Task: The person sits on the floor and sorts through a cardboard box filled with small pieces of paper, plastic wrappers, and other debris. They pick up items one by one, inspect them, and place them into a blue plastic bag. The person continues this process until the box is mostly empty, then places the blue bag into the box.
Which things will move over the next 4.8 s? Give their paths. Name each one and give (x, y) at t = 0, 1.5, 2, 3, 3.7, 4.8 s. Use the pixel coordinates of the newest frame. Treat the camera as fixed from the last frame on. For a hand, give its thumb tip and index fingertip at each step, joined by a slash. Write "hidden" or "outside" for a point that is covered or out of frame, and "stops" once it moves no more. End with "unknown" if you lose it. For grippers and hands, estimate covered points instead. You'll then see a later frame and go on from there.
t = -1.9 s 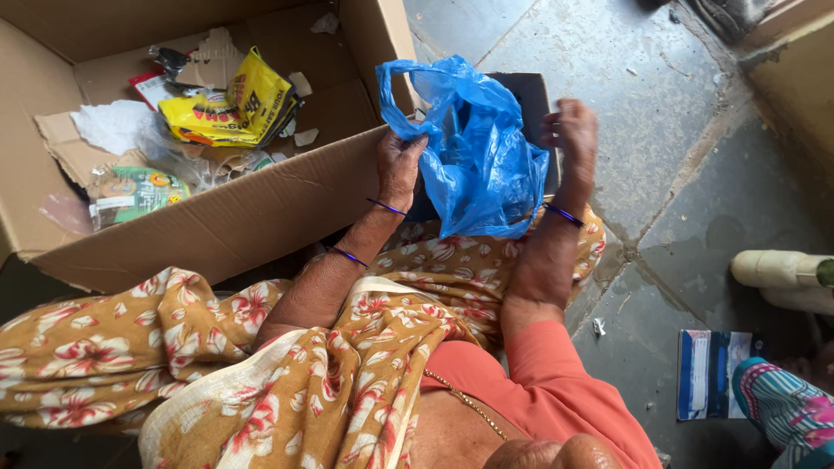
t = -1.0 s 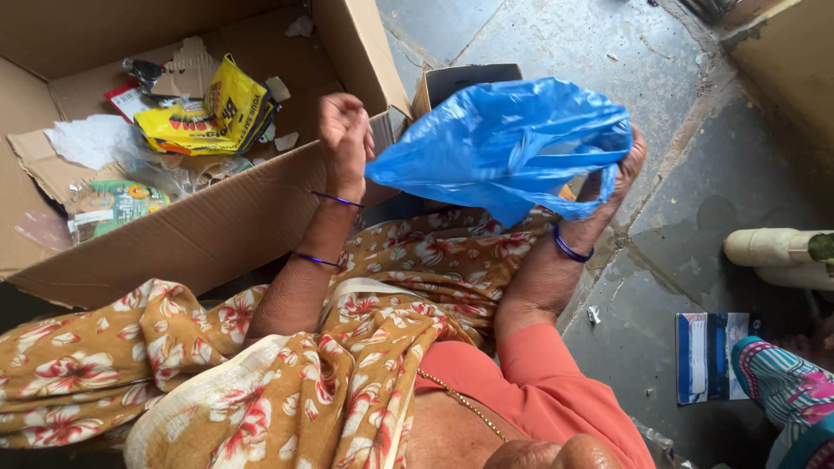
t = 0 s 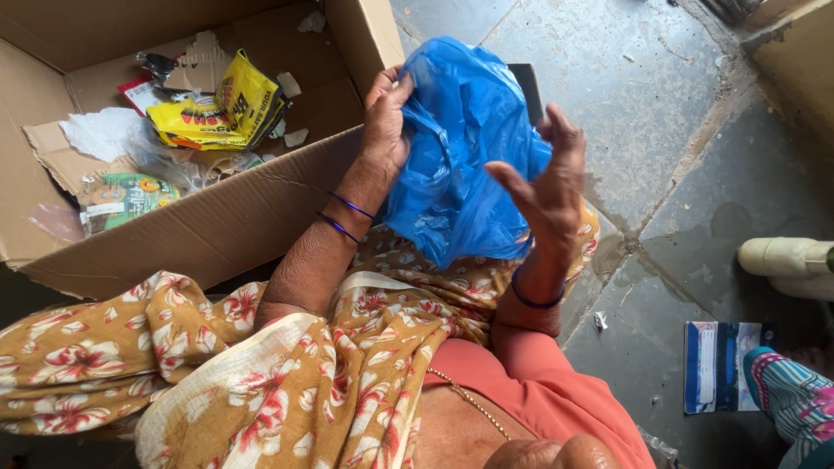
blue plastic bag: (463, 150) (494, 113) (502, 132) (475, 95) (515, 102) (521, 96)
left hand: (408, 74)/(413, 67) (410, 32)/(411, 31) (416, 81)/(425, 61) (422, 6)/outside (411, 18)/(425, 11) (406, 77)/(389, 47)
right hand: (506, 165)/(547, 122) (536, 133)/(591, 113) (621, 132)/(610, 117) (537, 138)/(588, 110) (663, 137)/(665, 139) (617, 132)/(613, 117)

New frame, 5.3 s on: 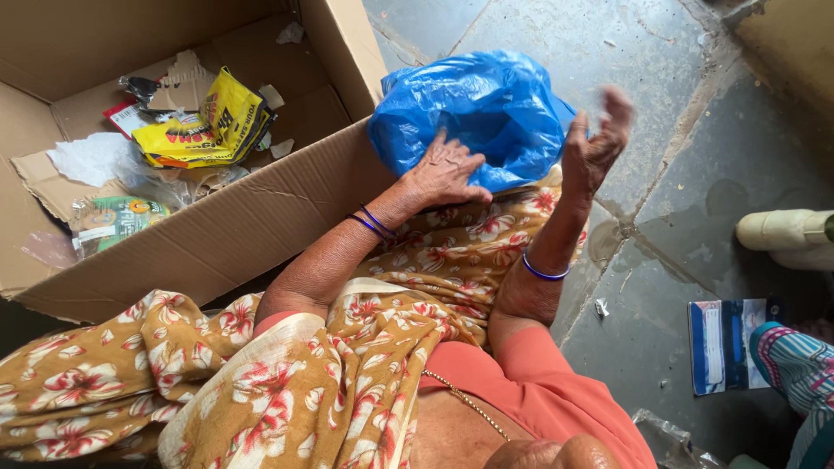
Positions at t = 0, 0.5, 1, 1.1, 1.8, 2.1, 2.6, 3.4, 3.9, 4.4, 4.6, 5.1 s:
blue plastic bag: (472, 117) (491, 107) (484, 104) (485, 108) (484, 105) (492, 108) (487, 113) (623, 3) (555, 26) (183, 78) (168, 92) (209, 119)
small cardboard box: (468, 184) (468, 184) (468, 184) (468, 184) (468, 184) (468, 184) (468, 184) (510, 95) (416, 72) (241, 134) (212, 146) (224, 173)
large cardboard box: (185, 156) (185, 156) (185, 156) (185, 156) (185, 156) (185, 156) (185, 156) (232, 140) (382, 102) (483, 62) stops
left hand: (485, 198)/(476, 163) (471, 213)/(484, 183) (447, 202)/(442, 179) (445, 200)/(442, 182) (444, 207)/(472, 176) (450, 213)/(478, 180) (339, 215)/(322, 189) (106, 239)/(84, 199) (293, 143)/(274, 102) (307, 181)/(284, 157) (214, 225)/(205, 209) (183, 184)/(144, 175)
right hand: (570, 121)/(573, 102) (459, 100)/(469, 88) (456, 121)/(460, 115) (466, 125)/(470, 120) (442, 143)/(447, 143) (482, 116)/(494, 110) (549, 74)/(558, 70) (629, 69)/(638, 59) (594, 26)/outside (307, 39)/(311, 24) (283, 73)/(286, 68) (276, 114)/(289, 78)

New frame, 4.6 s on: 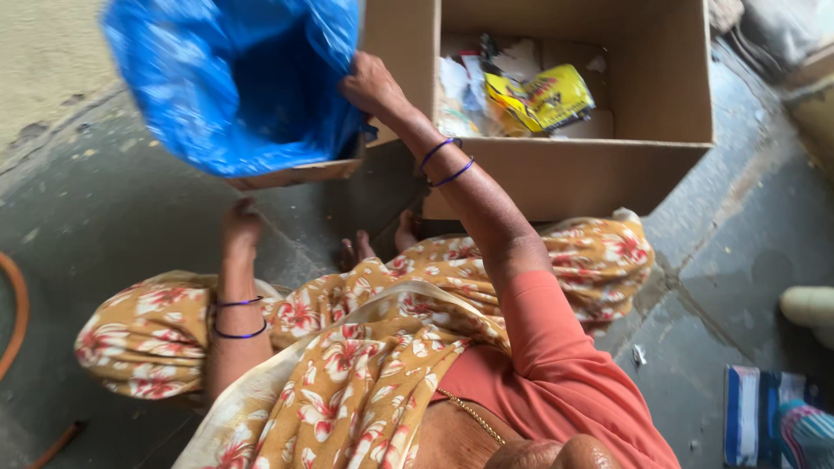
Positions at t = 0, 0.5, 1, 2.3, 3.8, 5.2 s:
blue plastic bag: (241, 81) (268, 110) (274, 117) (197, 136) (230, 147) (222, 128)
small cardboard box: (280, 143) (289, 165) (294, 176) (191, 215) (146, 175) (112, 228)
large cardboard box: (547, 98) (547, 98) (526, 81) (492, 98) (483, 84) (483, 84)
left hand: (255, 209)/(249, 191) (237, 167)/(202, 153) (249, 173)/(196, 144) (300, 165)/(279, 158) (264, 196)/(227, 173) (202, 146)/(174, 118)
right hand: (349, 78)/(352, 73) (334, 114)/(352, 82) (407, 126)/(435, 95) (384, 181)/(407, 135) (334, 180)/(315, 178) (299, 206)/(265, 164)

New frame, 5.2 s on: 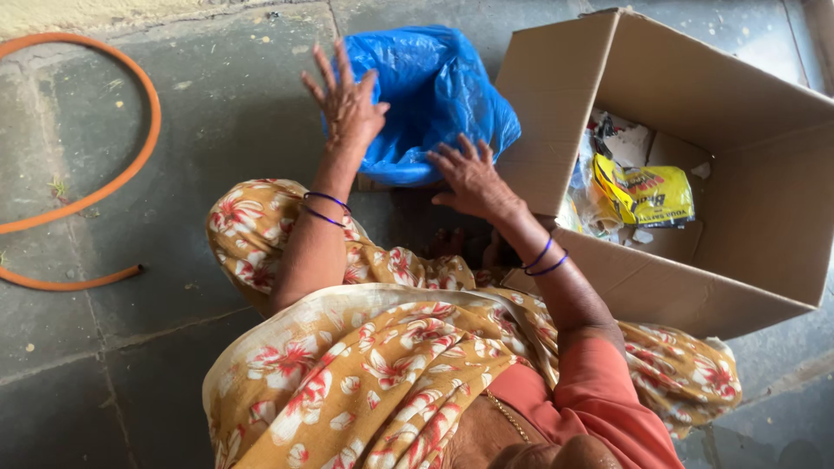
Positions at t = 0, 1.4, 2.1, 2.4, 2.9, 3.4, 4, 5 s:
green puffs snack wrapper: (582, 195) (691, 133) (426, 92) (396, 83) (402, 92) (403, 125) stops
left hand: (380, 108)/(374, 76) (454, 131)/(446, 110) (402, 101)/(397, 84) (363, 92)/(363, 82) (367, 100)/(359, 82) (377, 105)/(356, 68) (378, 104)/(364, 79) (380, 108)/(376, 92)
right hand: (436, 198)/(430, 150) (707, 143)/(727, 140) (548, 134)/(553, 125) (646, 142)/(650, 137) (598, 150)/(605, 132) (522, 167)/(519, 141) (518, 157)/(515, 131) (564, 203)/(577, 156)

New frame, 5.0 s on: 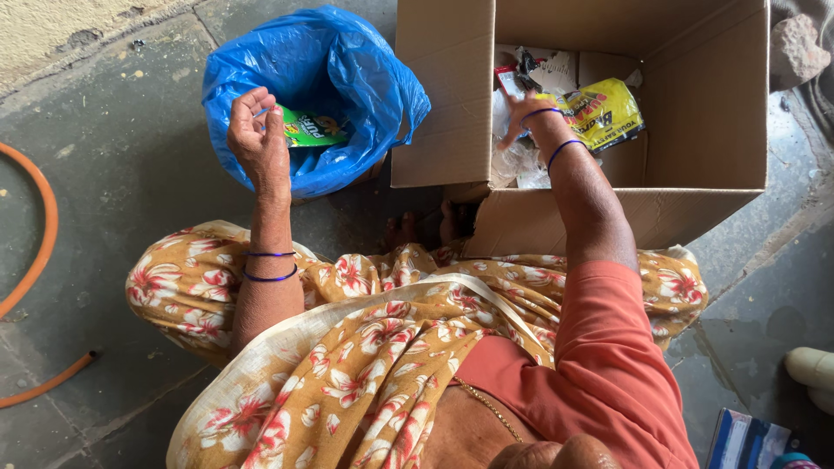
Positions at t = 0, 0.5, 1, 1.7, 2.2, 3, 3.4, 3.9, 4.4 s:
clear bubble wrap piece: (519, 159) (536, 116) (559, 57) (377, 127) (379, 126) (376, 130) (379, 143) (373, 135) (375, 137)
left hand: (276, 107)/(265, 92) (261, 100)/(245, 83) (284, 119)/(246, 87) (379, 132)/(363, 89) (371, 126)/(350, 85) (359, 117)/(330, 77) (369, 125)/(344, 80) (352, 116)/(322, 75) (354, 115)/(320, 74)
right hand: (507, 151)/(509, 98) (518, 143)/(512, 135) (578, 41)/(583, 16) (402, 118)/(404, 117) (410, 117)/(413, 123) (409, 127)/(415, 138) (410, 129)/(409, 127) (408, 138)/(410, 142) (410, 139)/(416, 146)

